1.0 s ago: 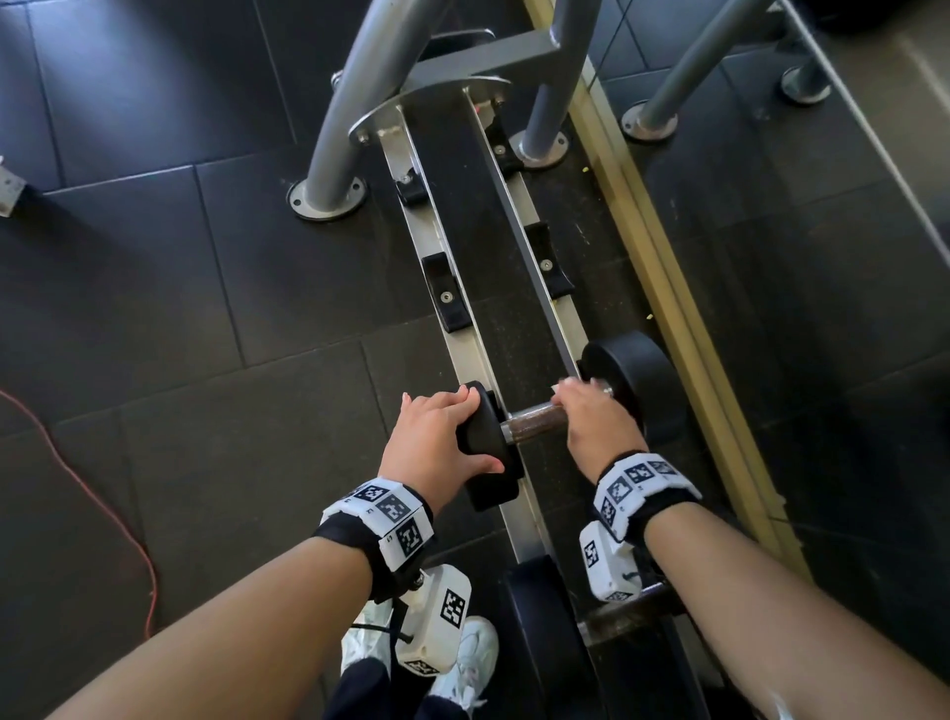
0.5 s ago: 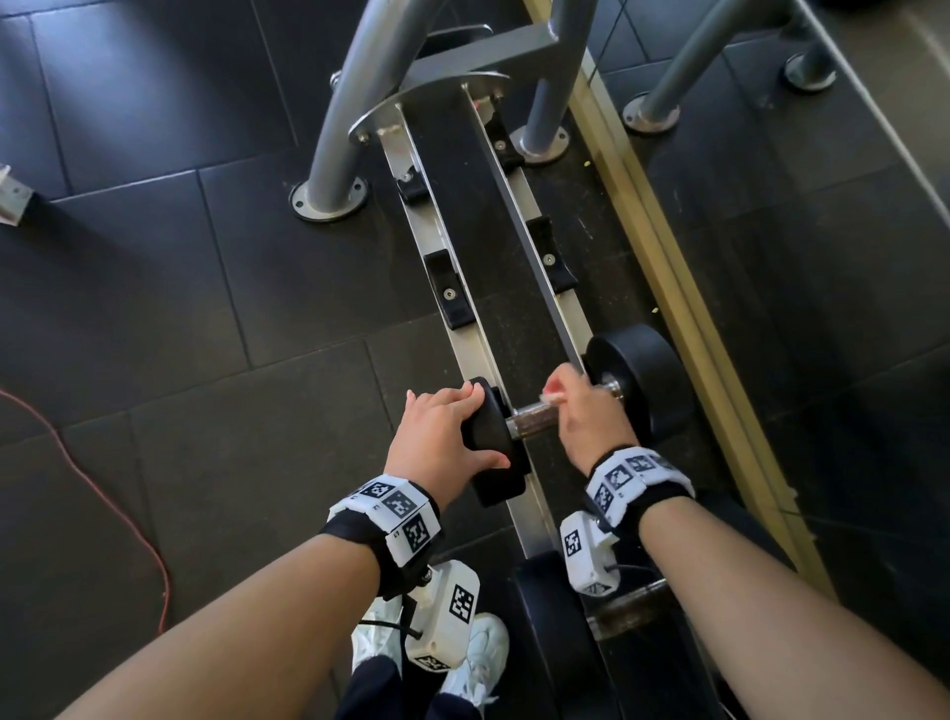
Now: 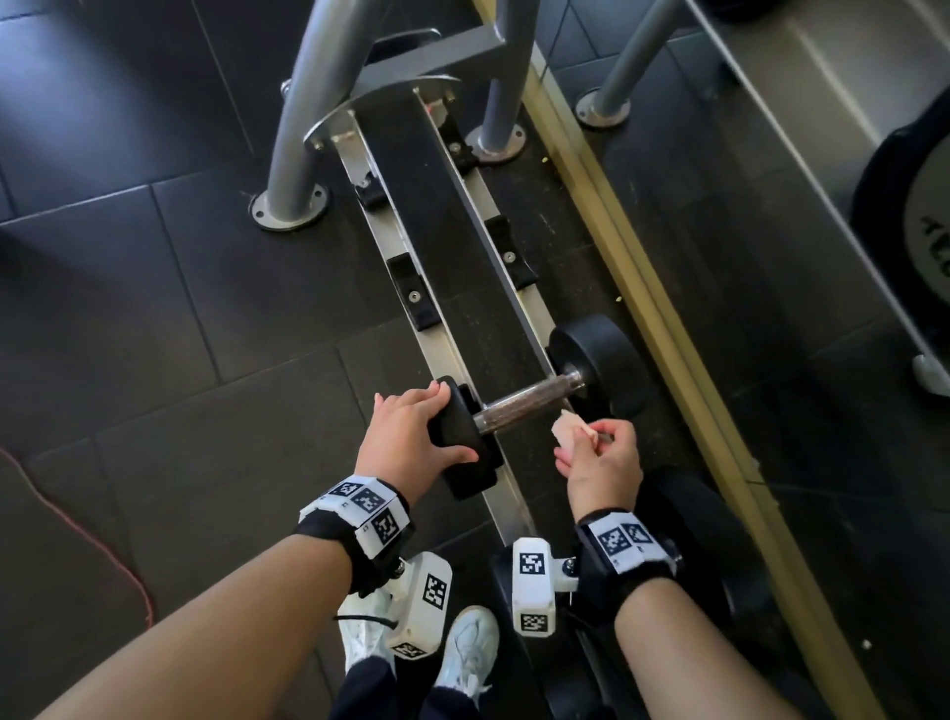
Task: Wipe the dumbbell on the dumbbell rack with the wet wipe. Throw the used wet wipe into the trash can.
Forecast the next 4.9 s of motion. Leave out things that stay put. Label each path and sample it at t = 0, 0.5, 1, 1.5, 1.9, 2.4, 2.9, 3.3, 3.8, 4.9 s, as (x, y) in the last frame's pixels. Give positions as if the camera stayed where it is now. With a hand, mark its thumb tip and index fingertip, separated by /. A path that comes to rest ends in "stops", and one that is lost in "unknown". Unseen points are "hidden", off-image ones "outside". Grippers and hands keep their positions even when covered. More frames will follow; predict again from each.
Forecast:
small pinkish wet wipe: (570, 429) (562, 405) (566, 411) (518, 431) (544, 411) (491, 427) (567, 487) outside hidden hidden
left hand: (475, 451)/(446, 379) (474, 452)/(447, 380) (469, 448)/(450, 385) (461, 446)/(448, 385) (461, 445)/(447, 386) (462, 446)/(447, 386) (448, 446)/(454, 422) outside unknown
right hand: (582, 430)/(588, 424) (554, 410)/(560, 394) (571, 417)/(577, 401) (528, 436)/(527, 416) (537, 419)/(541, 402) (492, 440)/(486, 427) (554, 490)/(549, 482) outside unknown

